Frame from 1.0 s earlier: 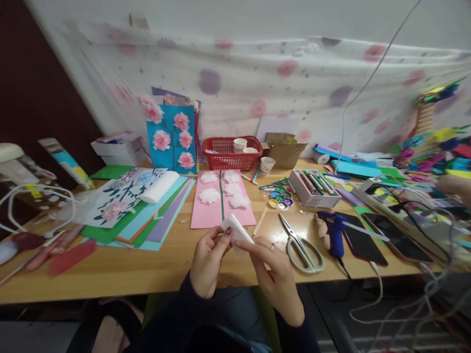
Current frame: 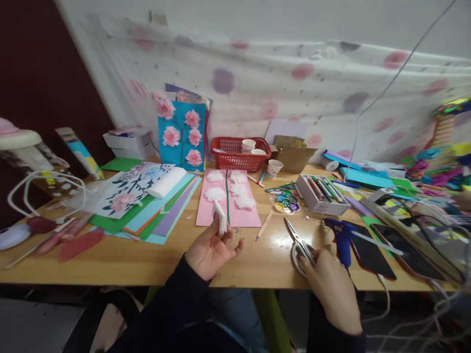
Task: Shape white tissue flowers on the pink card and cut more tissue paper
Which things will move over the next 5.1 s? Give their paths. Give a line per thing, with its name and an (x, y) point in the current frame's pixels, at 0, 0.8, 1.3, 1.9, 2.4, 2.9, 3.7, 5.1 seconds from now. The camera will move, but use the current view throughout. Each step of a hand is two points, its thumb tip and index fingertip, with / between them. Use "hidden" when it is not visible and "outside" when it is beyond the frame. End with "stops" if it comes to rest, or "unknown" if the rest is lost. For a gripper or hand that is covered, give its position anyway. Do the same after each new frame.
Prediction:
folded white tissue paper: (220, 218) (207, 210) (209, 213) (215, 216) (219, 217) (229, 229) (234, 233) (247, 251)
scissors with pale green handles: (302, 246) (241, 256) (242, 254) (243, 255) (244, 255) (248, 259) (295, 244) (298, 246)
left hand: (222, 217)/(220, 218) (204, 212)/(207, 210) (208, 214)/(208, 212) (215, 215)/(212, 212) (218, 216)/(216, 210) (230, 227)/(229, 224) (233, 229)/(232, 226) (247, 247)/(246, 240)
right hand: (303, 252)/(310, 259) (271, 262)/(229, 275) (270, 254)/(234, 268) (270, 258)/(234, 278) (252, 262)/(236, 276) (270, 263)/(236, 271) (297, 248)/(301, 249) (259, 252)/(253, 251)

